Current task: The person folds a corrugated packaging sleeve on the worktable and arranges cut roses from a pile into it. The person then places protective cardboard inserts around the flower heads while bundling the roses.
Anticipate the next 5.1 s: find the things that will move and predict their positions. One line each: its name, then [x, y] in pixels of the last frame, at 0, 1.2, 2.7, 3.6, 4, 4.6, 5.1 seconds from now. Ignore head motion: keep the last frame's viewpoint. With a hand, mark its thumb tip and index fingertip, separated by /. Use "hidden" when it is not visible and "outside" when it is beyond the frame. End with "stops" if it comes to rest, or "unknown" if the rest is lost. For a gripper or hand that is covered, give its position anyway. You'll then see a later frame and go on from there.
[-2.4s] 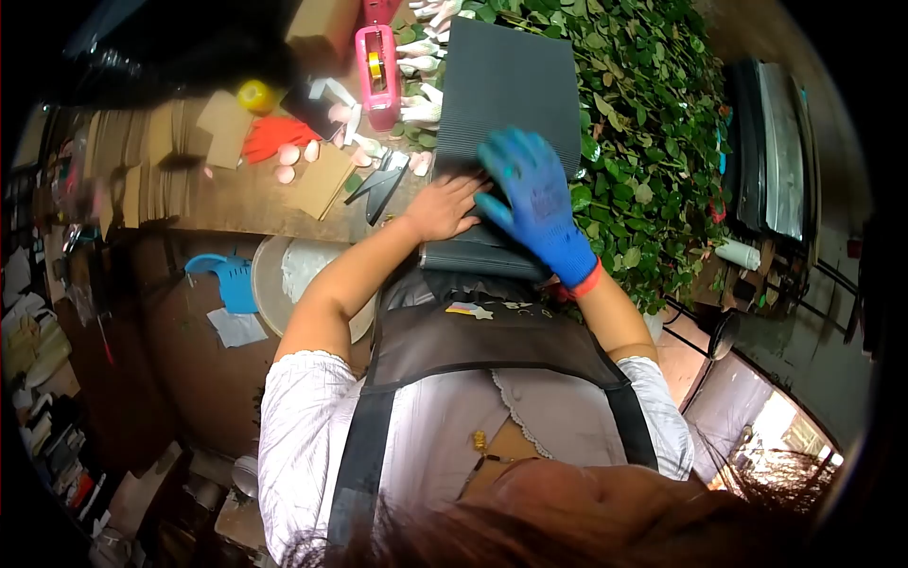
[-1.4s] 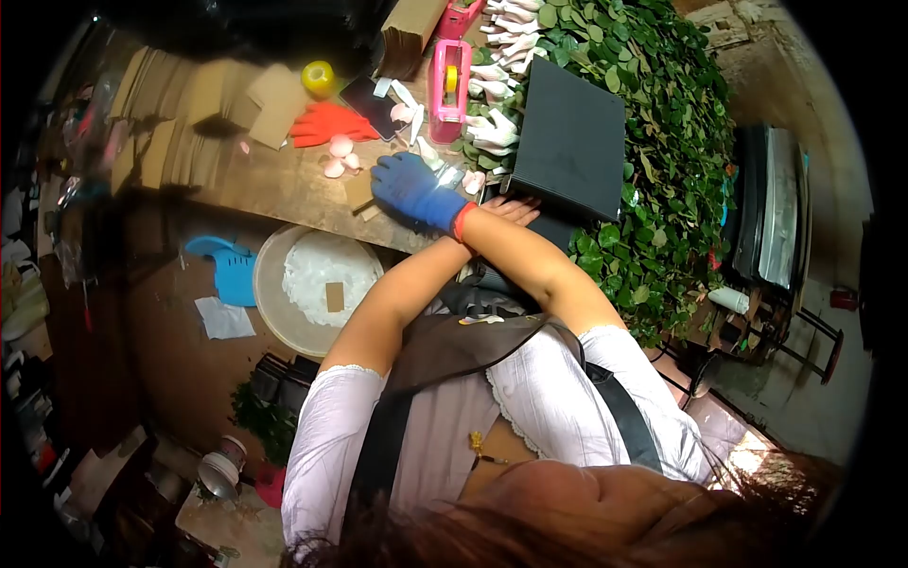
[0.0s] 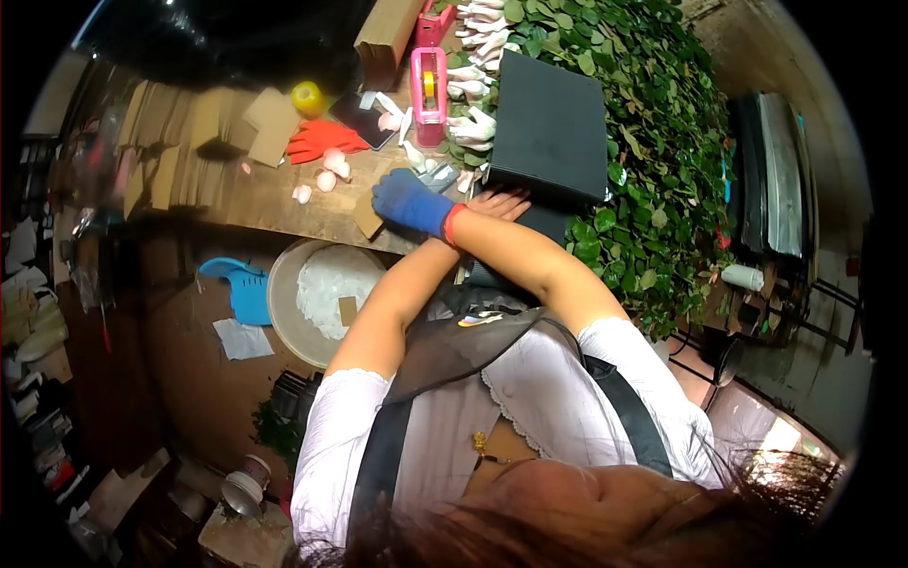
black corrugated sleeve: [546, 156] [534, 168] [519, 188] stops
brown cardboard insert: [370, 213] [503, 220] stops
rose with white net: hidden hidden hidden hidden [557, 97] [590, 65] [625, 112]
left hand: [510, 226]/[528, 201] [477, 225]/[488, 199] [502, 247]/[511, 223] stops
right hand: [386, 205]/[388, 204] [516, 224]/[528, 235] [636, 114]/[637, 102] [689, 258]/[696, 248] [610, 147]/[611, 138] [662, 113]/[667, 103] [652, 142]/[657, 135]

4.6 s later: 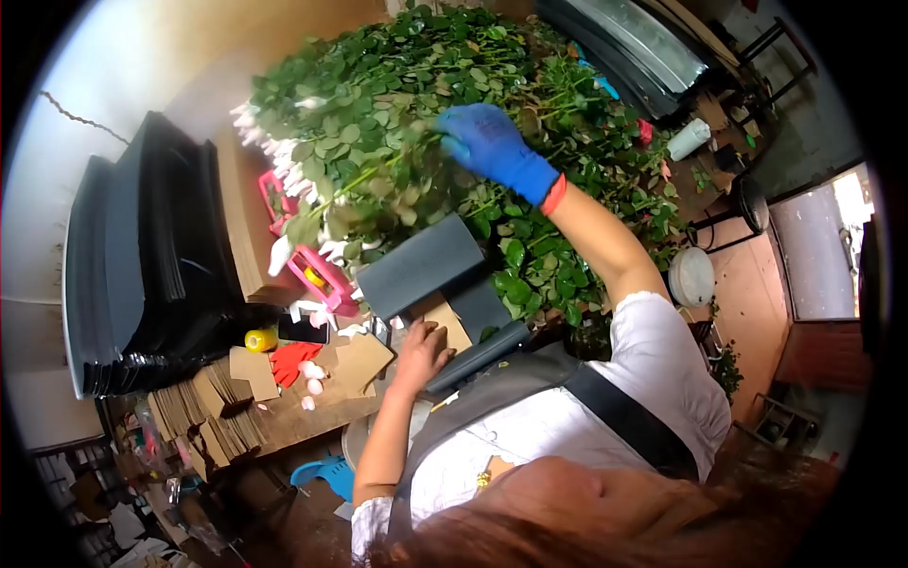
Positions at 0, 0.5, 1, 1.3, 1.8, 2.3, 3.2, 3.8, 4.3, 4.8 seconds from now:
rose with white net: [372, 173] [439, 163] [439, 163] [439, 163] [439, 163] hidden hidden hidden hidden hidden
rose with white net: hidden [428, 150] [425, 189] [515, 300] stops
rose with white net: hidden hidden hidden hidden hidden [413, 180] [508, 320] stops
rose with white net: hidden hidden hidden hidden hidden hidden hidden [403, 149] [457, 287] [500, 286]
left hand: [448, 351]/[443, 330] [448, 350]/[441, 328] [450, 351]/[441, 326] [453, 355]/[427, 313] [447, 348]/[443, 329] [442, 347]/[440, 330] [450, 357]/[446, 337] [444, 344]/[445, 336] [441, 352]/[427, 325] [446, 341]/[434, 316]
right hand: [447, 146]/[442, 132] [483, 158]/[484, 145] [504, 183]/[497, 169] [560, 266]/[548, 260] [530, 227]/[521, 213] [507, 153]/[500, 141] [475, 203]/[477, 198] [438, 138]/[426, 135] [522, 230]/[497, 232] [547, 273]/[540, 268]

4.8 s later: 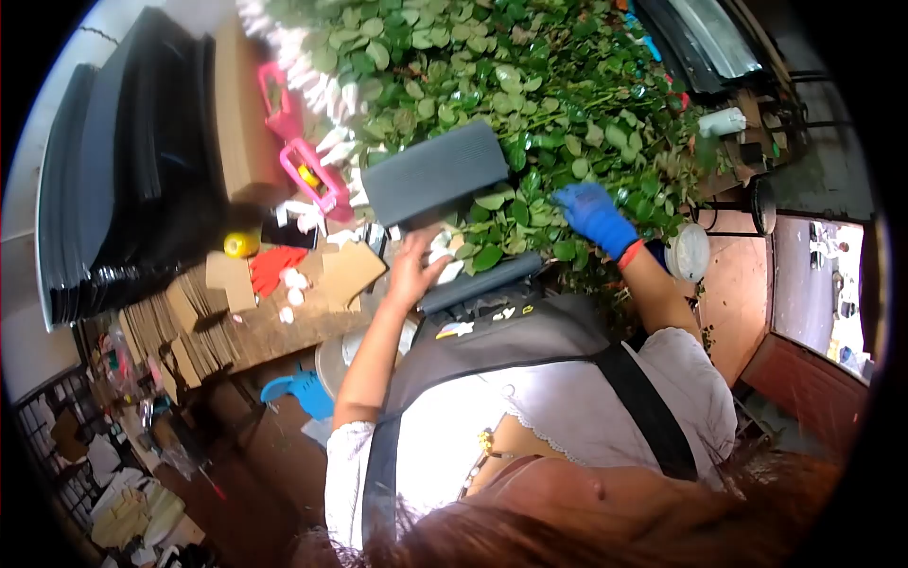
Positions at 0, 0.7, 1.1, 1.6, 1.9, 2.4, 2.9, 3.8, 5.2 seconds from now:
rose with white net: outside outside outside [414, 3] [422, 54] [427, 81] [427, 81] hidden hidden
bunch of leafy roses: hidden outside outside outside outside outside outside outside [436, 50]
left hand: [448, 259]/[439, 230] [445, 251]/[438, 235] [441, 243]/[436, 228] [439, 245]/[434, 228] [443, 244]/[437, 225] [441, 244]/[436, 226] [437, 237]/[430, 220] [446, 245]/[439, 235] [444, 246]/[437, 233]
right hand: [563, 208]/[557, 201] [501, 85]/[486, 56] outside outside [462, 12]/[439, 6] outside outside outside [444, 73]/[439, 66]

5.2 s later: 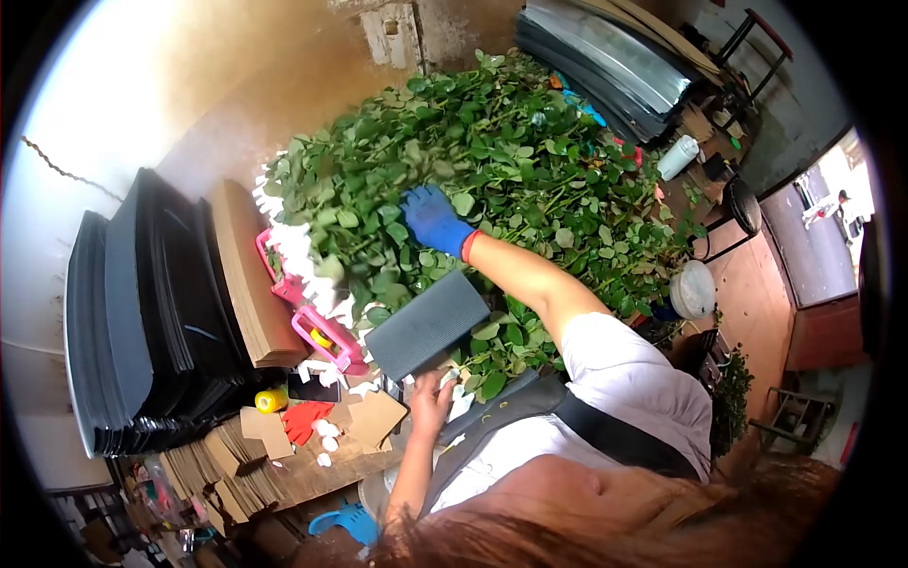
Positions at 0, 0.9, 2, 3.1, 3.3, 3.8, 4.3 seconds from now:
bunch of leafy roses: [404, 199] [407, 218] stops
rose with white net: hidden [409, 215] [516, 319] [506, 323] [485, 339] [460, 346] [452, 350]
white foam bud nets: hidden hidden hidden hidden hidden [431, 368] [414, 379]
left hand: [453, 383]/[444, 373] [453, 382]/[444, 374] [451, 380]/[430, 361] [452, 384]/[435, 376] [450, 380]/[433, 372] [422, 367]/[424, 368] [418, 369]/[417, 375]
right hand: [416, 223]/[411, 217] [441, 209]/[437, 200] [566, 293]/[559, 291] [558, 283]/[551, 274] [525, 306]/[513, 288] [452, 356]/[467, 347] [455, 353]/[463, 346]

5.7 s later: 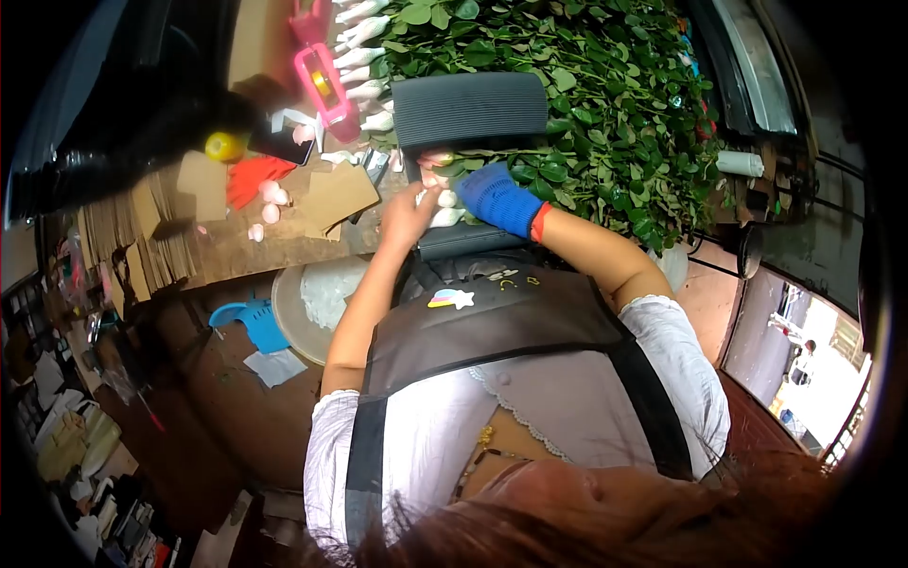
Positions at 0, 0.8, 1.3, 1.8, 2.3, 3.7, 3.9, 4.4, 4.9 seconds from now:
rose with white net: [475, 217] [457, 217] [423, 219] stops
rose with white net: [454, 182] [449, 181] [449, 181] [459, 193] [462, 192] [465, 193] [466, 196] [456, 194] [451, 197]
white foam bud nets: [423, 196] [413, 219] [320, 294] hidden hidden hidden hidden hidden hidden
pale pink rose petal: hidden hidden hidden hidden hidden [447, 195] [450, 198] [357, 195] [345, 194]
left hand: [437, 190]/[425, 199] [426, 209]/[422, 220] [352, 298]/[336, 294] [430, 214]/[420, 199] [437, 210]/[423, 195] [441, 186]/[444, 196] [445, 190]/[444, 193] [366, 210]/[363, 203] [446, 218]/[414, 173]
right hand: [468, 196]/[468, 191] [470, 213]/[476, 206] [466, 212]/[472, 208] [458, 202]/[463, 189] [461, 201]/[464, 190] [462, 204]/[471, 191] [463, 205]/[472, 191] [463, 206]/[470, 191] [467, 215]/[470, 207]

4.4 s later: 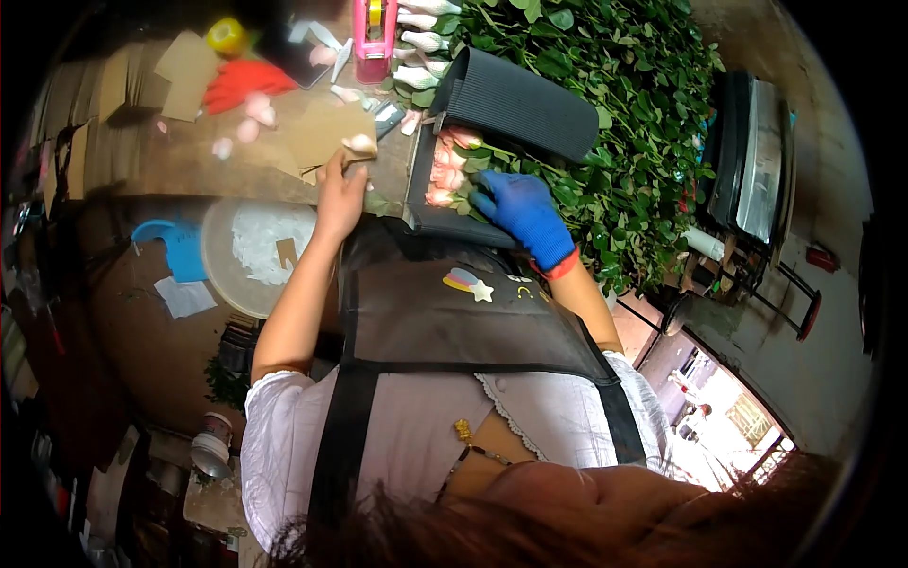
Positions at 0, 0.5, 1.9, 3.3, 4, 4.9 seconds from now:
pale pink rose petal: hidden hidden hidden [444, 180] [429, 179] [314, 76]
left hand: [368, 165]/[364, 155] [446, 202]/[431, 144] [433, 189]/[430, 181] [437, 187]/[435, 182] [414, 175]/[410, 171] [447, 194]/[438, 144]

